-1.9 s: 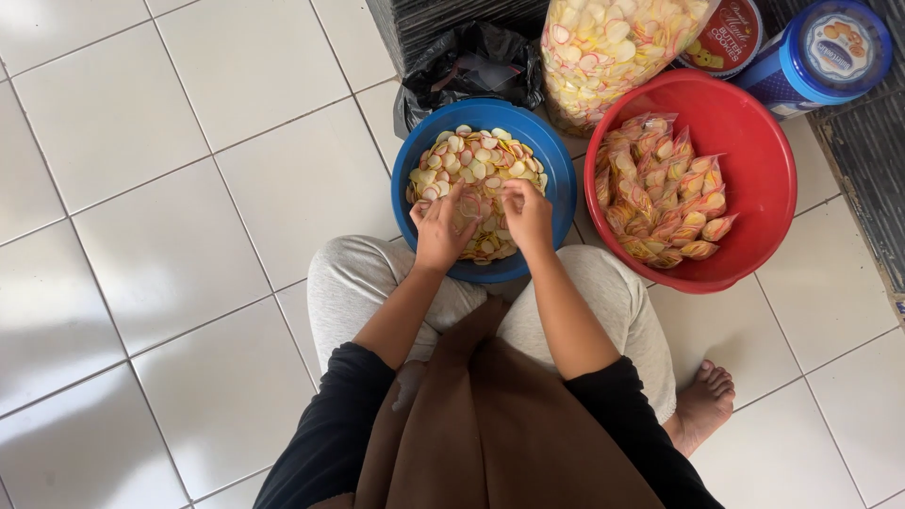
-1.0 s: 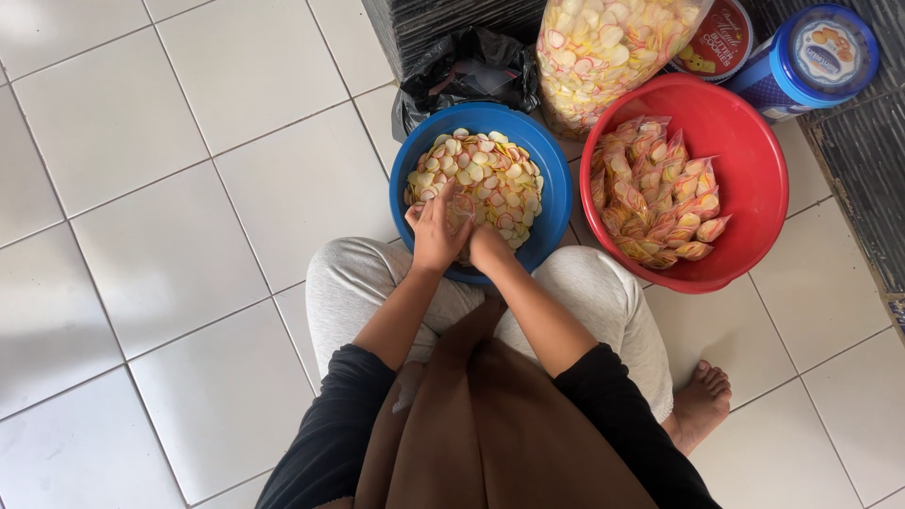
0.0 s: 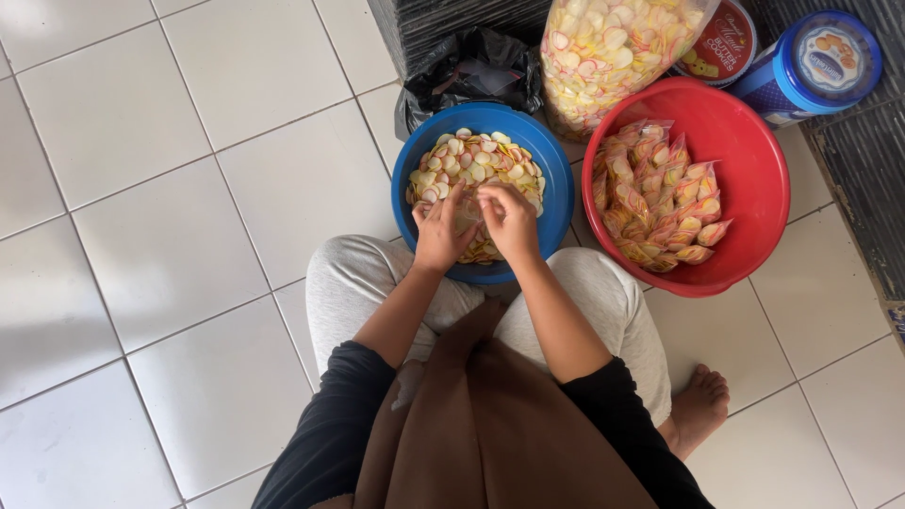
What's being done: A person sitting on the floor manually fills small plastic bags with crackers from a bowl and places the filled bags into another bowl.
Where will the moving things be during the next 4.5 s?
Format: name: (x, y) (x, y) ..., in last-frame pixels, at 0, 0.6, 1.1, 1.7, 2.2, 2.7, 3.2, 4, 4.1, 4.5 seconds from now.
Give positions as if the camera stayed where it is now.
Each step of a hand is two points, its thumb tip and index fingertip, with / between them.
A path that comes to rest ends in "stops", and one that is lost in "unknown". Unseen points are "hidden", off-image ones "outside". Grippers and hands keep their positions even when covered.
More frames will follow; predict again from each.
small clear plastic bag: (470, 212) (464, 214) (466, 212) (471, 220) (474, 224) (477, 222) (484, 219) (658, 218) (654, 217) (644, 197)
left hand: (477, 221)/(462, 180) (476, 220)/(456, 177) (474, 217)/(454, 178) (475, 223)/(464, 182) (471, 221)/(465, 184) (469, 214)/(470, 183) (472, 207)/(477, 198) (655, 202)/(659, 201) (653, 199)/(659, 196) (624, 218)/(633, 172)
right hand: (485, 198)/(481, 188) (457, 252)/(466, 215) (492, 220)/(490, 209) (481, 220)/(477, 195) (493, 215)/(481, 204) (490, 211)/(488, 205) (497, 214)/(495, 205) (684, 210)/(682, 206) (676, 213)/(675, 208) (669, 197)/(671, 194)

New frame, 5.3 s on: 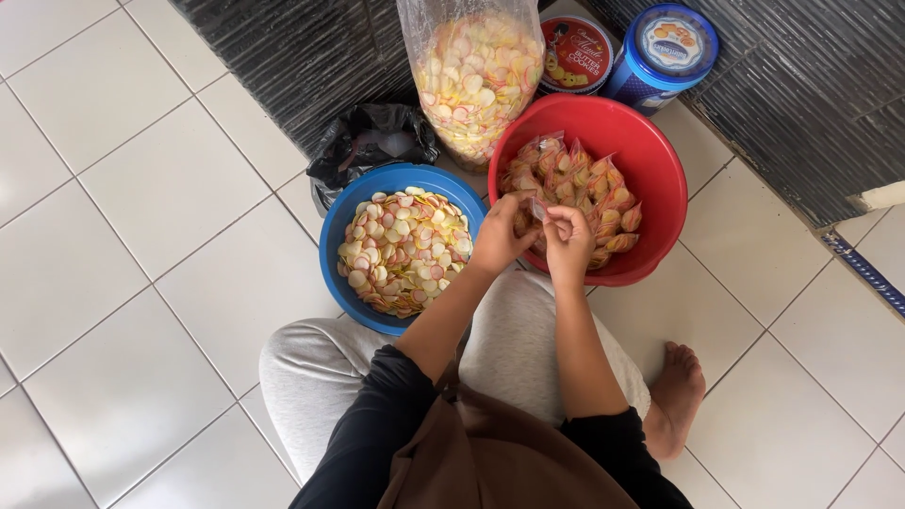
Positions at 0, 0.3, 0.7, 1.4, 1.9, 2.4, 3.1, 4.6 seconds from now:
small clear plastic bag: (533, 212) (456, 228) (380, 252) (411, 249) (424, 255) stops
left hand: (540, 234)/(532, 196) (481, 234)/(459, 206) (406, 243)/(381, 238) (429, 251)/(407, 237) (436, 258)/(420, 238) (431, 255)/(413, 232) (431, 258)/(398, 225) (432, 257)/(411, 225)
right hand: (549, 219)/(551, 211) (473, 228)/(474, 215) (400, 303)/(415, 263) (433, 242)/(430, 234) (432, 254)/(423, 236) (430, 249)/(425, 236) (433, 244)/(433, 237) (418, 259)/(425, 244)

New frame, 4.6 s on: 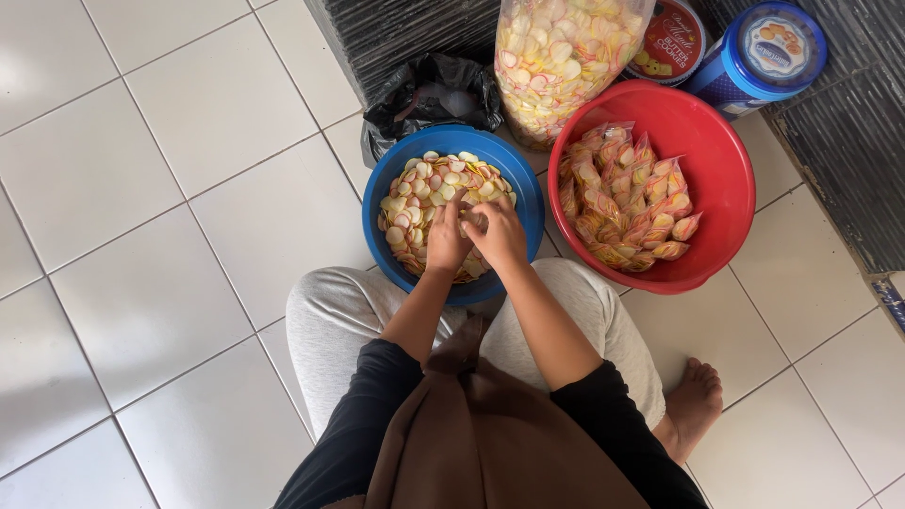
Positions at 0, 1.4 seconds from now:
small clear plastic bag: (468, 221) (615, 232)
left hand: (478, 227)/(465, 190) (602, 229)/(605, 224)
right hand: (465, 227)/(474, 213) (635, 225)/(625, 233)

